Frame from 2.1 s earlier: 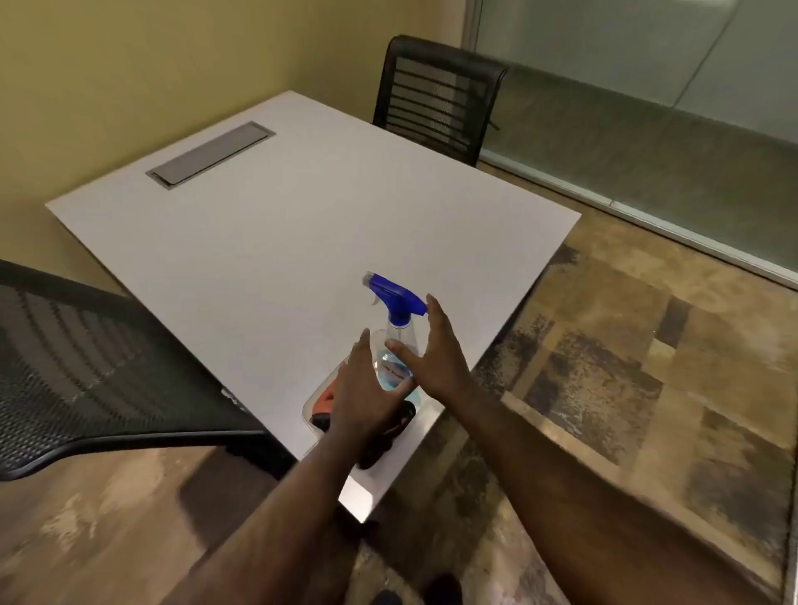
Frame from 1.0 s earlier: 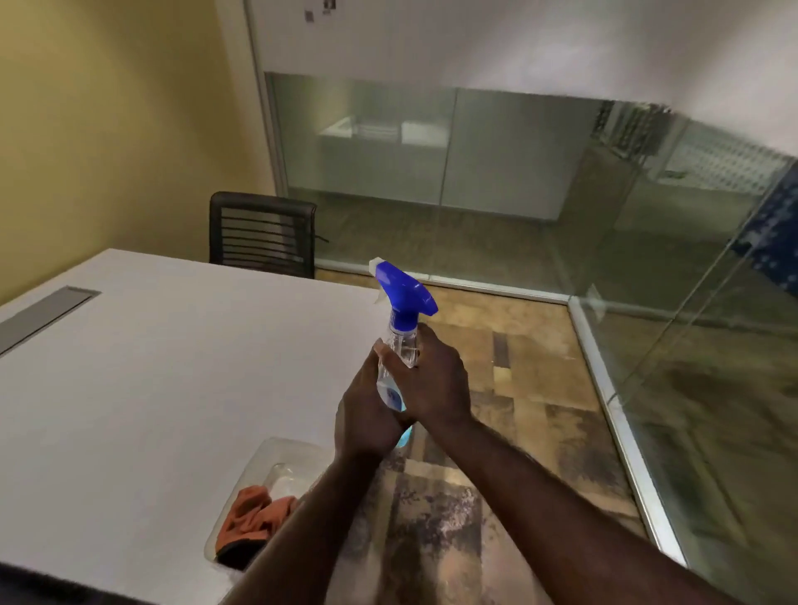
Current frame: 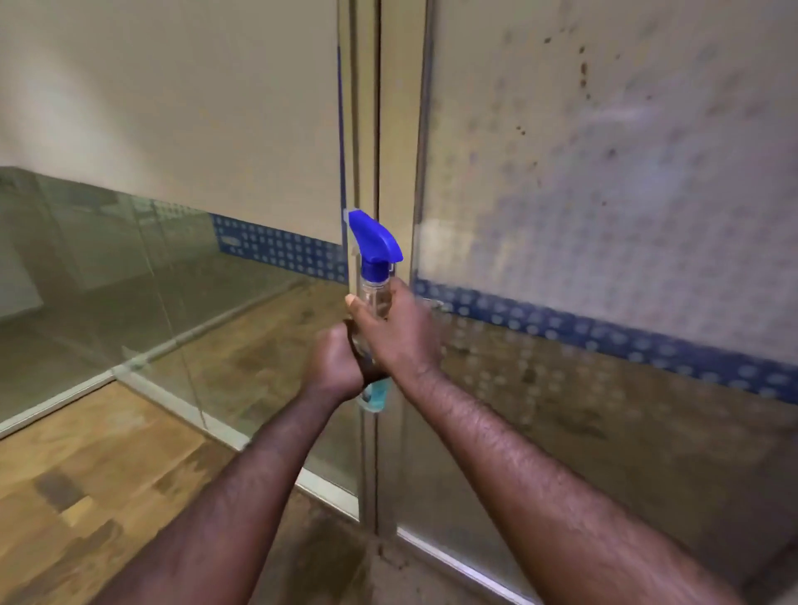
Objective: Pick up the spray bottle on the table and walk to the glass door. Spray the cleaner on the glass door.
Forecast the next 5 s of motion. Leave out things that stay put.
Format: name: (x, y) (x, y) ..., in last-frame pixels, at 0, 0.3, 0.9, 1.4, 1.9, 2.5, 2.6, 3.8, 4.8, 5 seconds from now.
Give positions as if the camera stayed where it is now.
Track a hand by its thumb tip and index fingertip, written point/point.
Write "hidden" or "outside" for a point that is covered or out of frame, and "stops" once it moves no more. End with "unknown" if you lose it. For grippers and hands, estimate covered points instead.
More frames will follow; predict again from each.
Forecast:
clear spray bottle with blue trigger: (375, 309) (493, 276) (535, 237) (511, 237) (484, 197) (487, 183) (497, 184) (771, 188) (706, 331) (658, 336)
left hand: (401, 359)/(382, 331) (505, 335)/(481, 293) (542, 296)/(533, 254) (515, 290)/(515, 255) (495, 247)/(490, 216) (500, 231)/(494, 200) (511, 233)/(506, 203) (766, 261)/(758, 220) (697, 391)/(689, 351) (653, 393)/(645, 353)
right hand: (356, 294)/(377, 297) (473, 255)/(495, 247) (518, 196)/(539, 190) (492, 202)/(514, 186) (465, 167)/(480, 148) (467, 148)/(482, 123) (479, 150)/(494, 124) (764, 142)/(797, 107) (696, 294)/(723, 265) (646, 301)/(669, 275)

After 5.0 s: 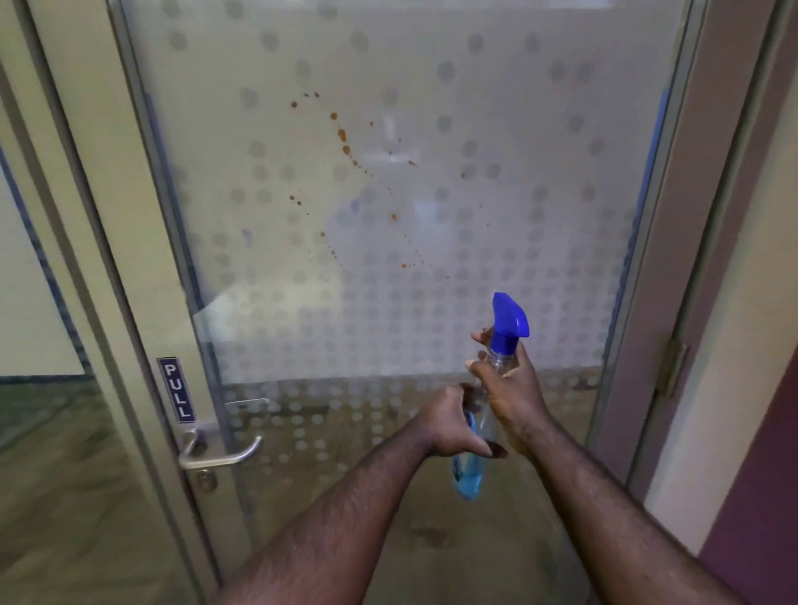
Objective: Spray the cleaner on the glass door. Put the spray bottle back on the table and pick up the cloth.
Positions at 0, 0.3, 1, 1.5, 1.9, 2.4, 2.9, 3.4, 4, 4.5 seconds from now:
clear spray bottle with blue trigger: (487, 393) (425, 411) (288, 449) (272, 405) (311, 426) (160, 586) hidden hidden hidden hidden
left hand: (501, 454)/(481, 406) (444, 471)/(426, 428) (316, 503)/(308, 457) (301, 463)/(296, 415) (338, 486)/(336, 446) outside/(201, 592) outside unknown
right hand: (468, 363)/(479, 334) (406, 385)/(412, 353) (262, 424)/(274, 386) (248, 377)/(264, 343) (285, 404)/(312, 370) outside/(167, 571) unknown

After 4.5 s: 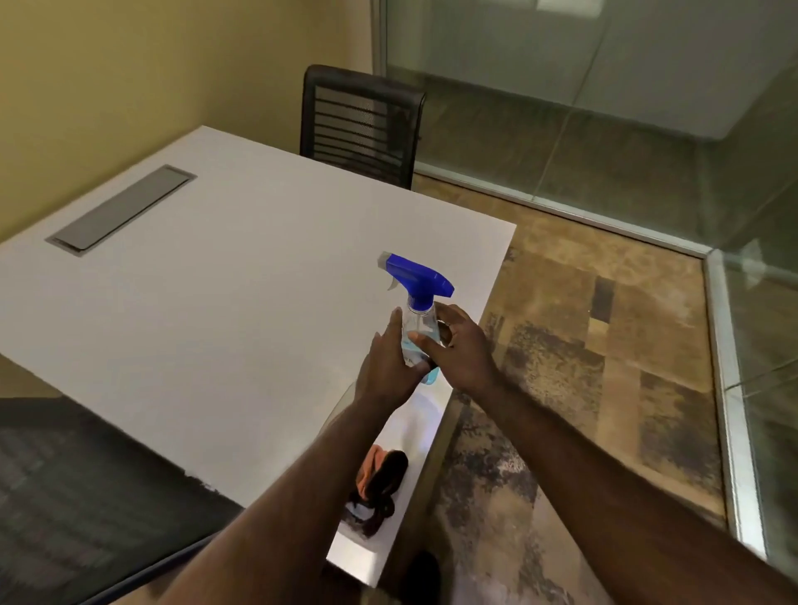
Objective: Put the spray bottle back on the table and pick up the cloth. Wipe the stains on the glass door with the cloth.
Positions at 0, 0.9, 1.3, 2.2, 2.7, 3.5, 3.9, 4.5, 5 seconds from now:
clear spray bottle with blue trigger: (421, 324) (411, 350) (404, 355) (404, 355) (404, 355) (404, 355) (404, 355) (404, 355) hidden
orange cloth with black trim: (377, 480) (377, 480) (377, 480) (377, 480) (360, 492) (367, 497) (387, 472) outside hidden
left hand: (441, 350)/(418, 313) (426, 371)/(401, 337) (405, 388)/(379, 344) (365, 460)/(352, 451) (361, 449)/(348, 444) (368, 448)/(355, 439) (370, 447)/(351, 395) outside unknown
right hand: (411, 332)/(424, 309) (403, 356)/(416, 333) (404, 373)/(428, 341) (360, 471)/(377, 465) (367, 475)/(381, 452) (369, 441)/(374, 445) (439, 447)/(439, 446) outside unknown

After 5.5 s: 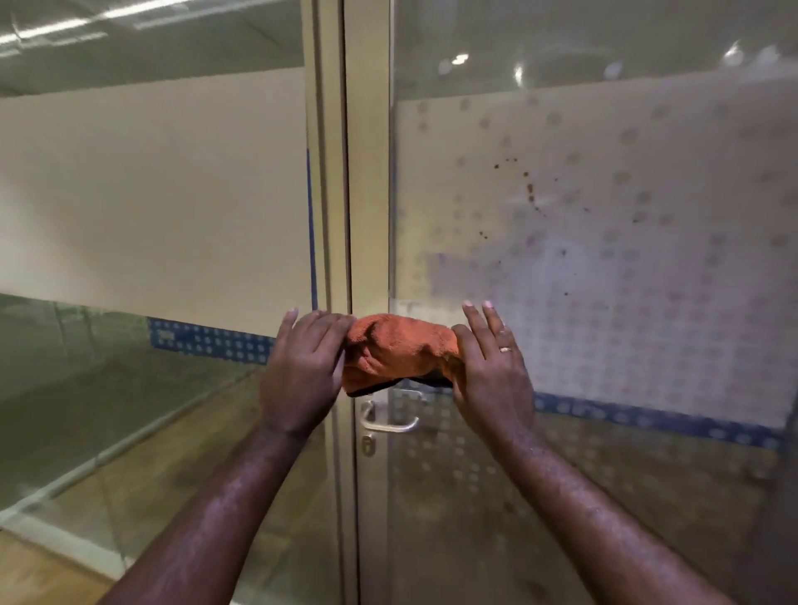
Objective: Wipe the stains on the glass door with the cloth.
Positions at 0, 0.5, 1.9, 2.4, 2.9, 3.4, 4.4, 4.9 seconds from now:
orange cloth with black trim: (399, 353) (456, 321) (509, 285) (478, 311) (474, 302) (464, 290) (523, 243) (543, 191)
left hand: (342, 345)/(343, 314) (402, 312)/(409, 289) (422, 233)/(423, 212) (417, 245)/(413, 219) (417, 243)/(413, 218) (405, 240)/(405, 215) (416, 236)/(410, 209) (425, 226)/(416, 195)
right hand: (454, 362)/(462, 329) (508, 334)/(511, 304) (479, 285)/(519, 262) (467, 321)/(461, 290) (464, 311)/(467, 280) (450, 299)/(452, 266) (498, 253)/(515, 220) (522, 199)/(541, 157)

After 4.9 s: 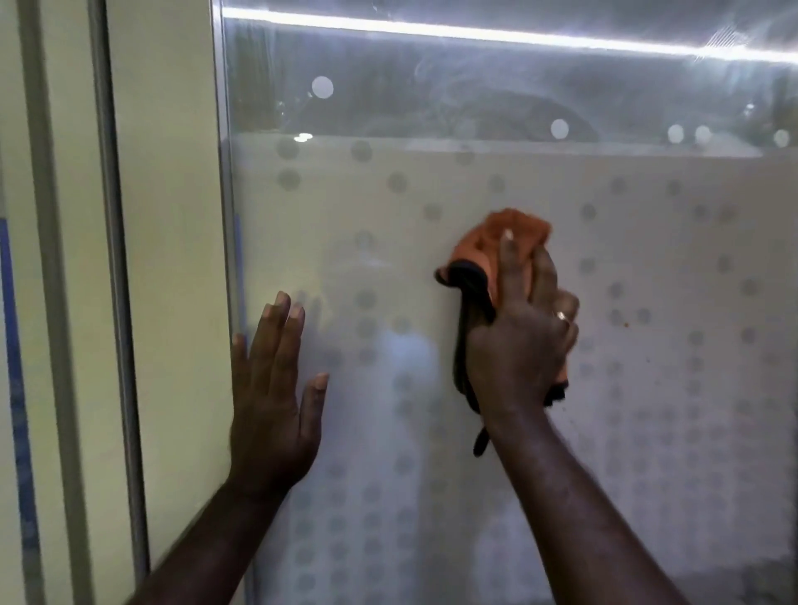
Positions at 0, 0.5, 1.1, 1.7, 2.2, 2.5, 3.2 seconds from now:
orange cloth with black trim: (499, 287) (548, 270) (526, 242) (548, 243) (411, 240) (554, 211) (549, 236)
left hand: (314, 364)/(292, 303) (338, 364)/(318, 304) (350, 370)/(331, 311) (344, 371)/(322, 310) (348, 373)/(326, 311) (349, 377)/(327, 313) (347, 380)/(323, 315)
right hand: (476, 301)/(507, 236) (542, 299)/(574, 239) (521, 283)/(544, 204) (543, 268)/(569, 196) (383, 260)/(407, 193) (544, 206)/(584, 162) (523, 226)/(569, 185)

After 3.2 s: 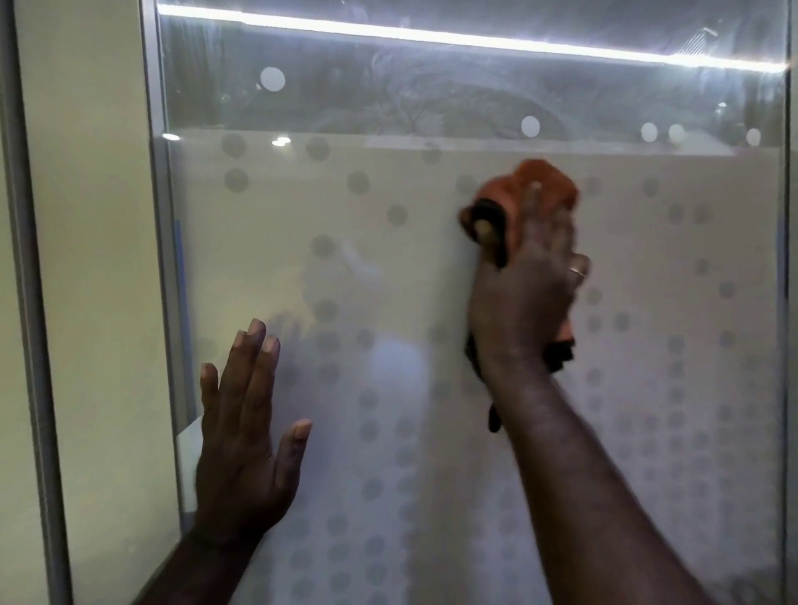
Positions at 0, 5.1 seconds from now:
orange cloth with black trim: (521, 240) outside
left hand: (298, 404)/(268, 332) (341, 535)/(306, 450)
right hand: (493, 229)/(541, 184) outside

